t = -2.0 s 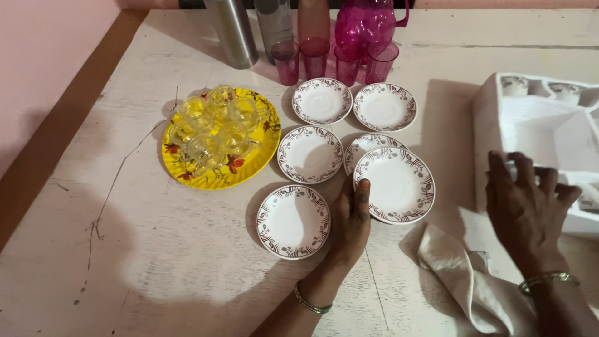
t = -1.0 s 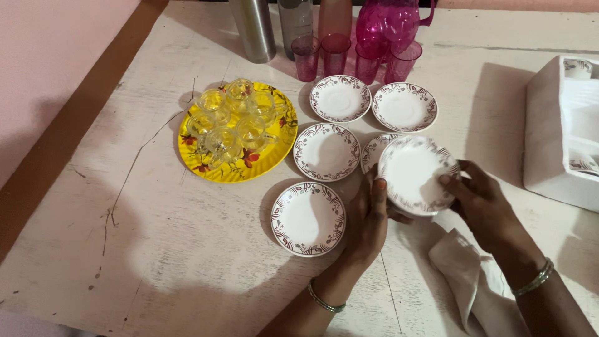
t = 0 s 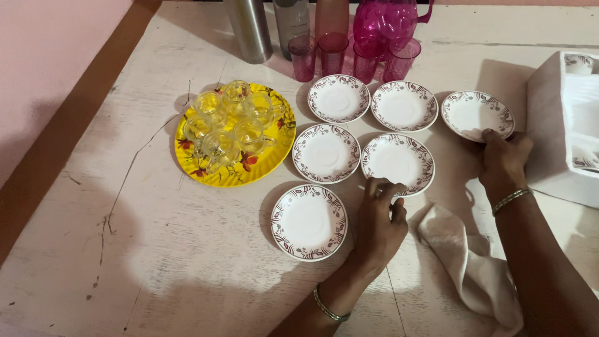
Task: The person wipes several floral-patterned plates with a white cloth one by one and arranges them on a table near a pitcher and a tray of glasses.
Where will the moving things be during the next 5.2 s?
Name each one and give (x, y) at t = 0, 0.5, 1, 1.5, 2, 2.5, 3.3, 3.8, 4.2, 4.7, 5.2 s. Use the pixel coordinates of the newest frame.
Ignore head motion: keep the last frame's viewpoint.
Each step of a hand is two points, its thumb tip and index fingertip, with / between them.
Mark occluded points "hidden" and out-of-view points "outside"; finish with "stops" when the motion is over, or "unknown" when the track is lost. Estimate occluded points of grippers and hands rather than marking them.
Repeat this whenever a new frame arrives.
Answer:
white floral-rimmed plate: (309, 222) (309, 222) (309, 222) (309, 222) (309, 222) (307, 224) (476, 172) (476, 179) stops
left hand: (401, 203)/(405, 189) (401, 203)/(405, 192) (401, 204)/(405, 192) (404, 206)/(405, 190) (430, 231)/(422, 215) (422, 218)/(411, 221) (411, 208)/(411, 192) (405, 204)/(406, 189) stops
right hand: (486, 131)/(499, 131) (484, 129)/(498, 129) (482, 132)/(507, 126) (466, 153)/(485, 143) (340, 201)/(352, 200) (335, 204)/(338, 197) (512, 187)/(507, 187) (510, 196)/(511, 195) stops

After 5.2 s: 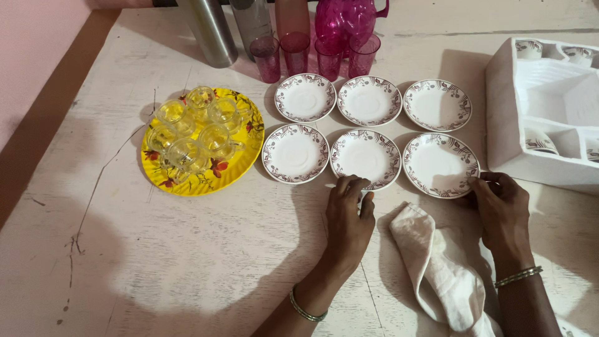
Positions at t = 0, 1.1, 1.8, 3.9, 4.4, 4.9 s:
pink plastic pitcher: (345, 21) (345, 21) (345, 21) (412, 8) outside outside
pink plastic tumbler: (362, 55) (362, 55) (362, 55) (362, 55) (362, 55) (371, 46)
left hand: (370, 196)/(370, 182) (412, 211)/(407, 216) (394, 211)/(389, 204) (362, 174)/(369, 153) (363, 175)/(370, 158) (363, 176)/(370, 158)
right hand: (473, 177)/(477, 177) (418, 225)/(407, 212) outside outside (378, 23)/outside (378, 53)/(376, 27)

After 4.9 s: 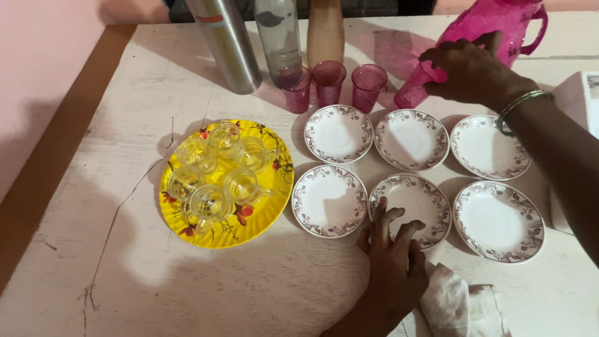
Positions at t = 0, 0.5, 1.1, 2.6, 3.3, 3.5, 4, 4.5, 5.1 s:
pink plastic tumbler: (417, 85) (440, 99) (433, 88) stops
pink plastic tumbler: (328, 83) (328, 83) (328, 83) (328, 83) (328, 83) (328, 83) (346, 78) (339, 87) (339, 87)
pink plastic tumbler: (296, 90) (296, 90) (296, 90) (296, 90) (296, 90) (296, 90) (296, 90) (292, 87) (314, 85)
peach-brown plastic bottle: (325, 31) (325, 31) (325, 31) (343, 30) (389, 29) (394, 25) stops
right hand: (425, 94)/(423, 63) (434, 99)/(423, 78) (382, 91)/(386, 47) (344, 4)/outside (395, 1)/outside (338, 43)/(346, 7) (344, 84)/(343, 55) (293, 98)/(295, 65) (314, 91)/(329, 80)

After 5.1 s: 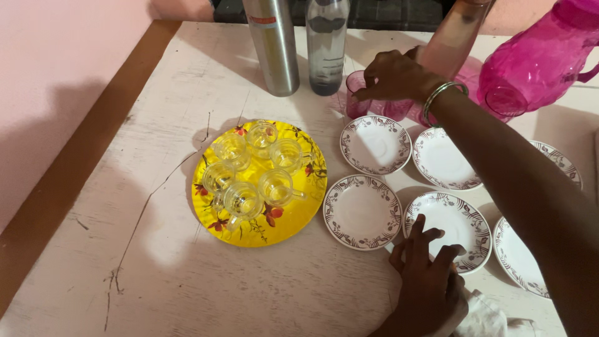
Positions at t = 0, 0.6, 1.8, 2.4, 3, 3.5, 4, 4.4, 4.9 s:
clear grey plastic bottle: (327, 44) (323, 47) (367, 45) (330, 45) stops
stainless steel flask: (273, 45) (273, 45) (273, 45) (278, 55) (303, 61) (295, 59) stops
left hand: (450, 280)/(462, 253) (453, 281)/(459, 260) (454, 281)/(461, 259) (458, 276)/(454, 250) (460, 280)/(461, 257) (461, 267)/(460, 259) (456, 263)/(457, 253) (452, 265)/(453, 251) (450, 273)/(454, 249)
right hand: (357, 100)/(372, 91) (307, 24)/(318, 0) (365, 9)/(374, 11) (262, 30)/(267, 17) (293, 37)/(298, 30) (299, 80)/(299, 68) (302, 140)/(285, 122) stops

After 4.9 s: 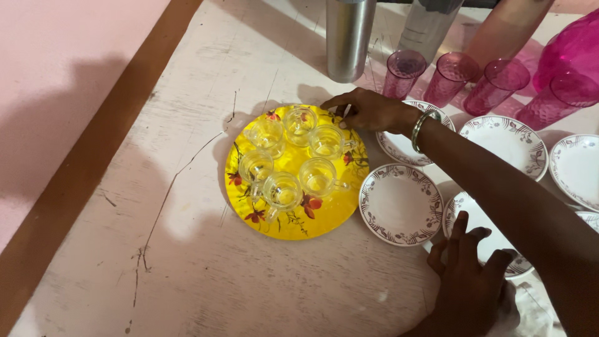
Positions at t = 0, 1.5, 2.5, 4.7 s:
clear grey plastic bottle: (426, 27) (426, 27) (439, 22) (403, 31)
stainless steel flask: (348, 38) (329, 34) stops
left hand: (501, 289)/(510, 263) (507, 292)/(515, 262) (518, 297)/(526, 272) (514, 303)/(524, 266)
right hand: (341, 129)/(321, 109) (308, 29)/outside (430, 2)/outside unknown

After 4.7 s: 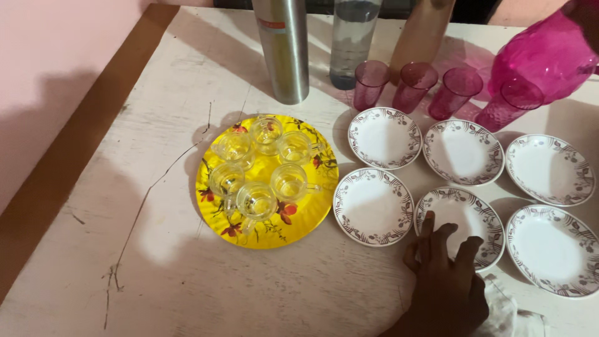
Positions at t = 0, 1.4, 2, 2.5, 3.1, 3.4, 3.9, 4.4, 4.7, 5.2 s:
left hand: (473, 282)/(477, 246) (482, 276)/(480, 246) (484, 275)/(481, 251) (491, 278)/(482, 233) (483, 286)/(482, 248) (488, 291)/(485, 245) (489, 292)/(487, 265) (486, 294)/(487, 270) (485, 295)/(489, 271) (488, 297)/(492, 268)

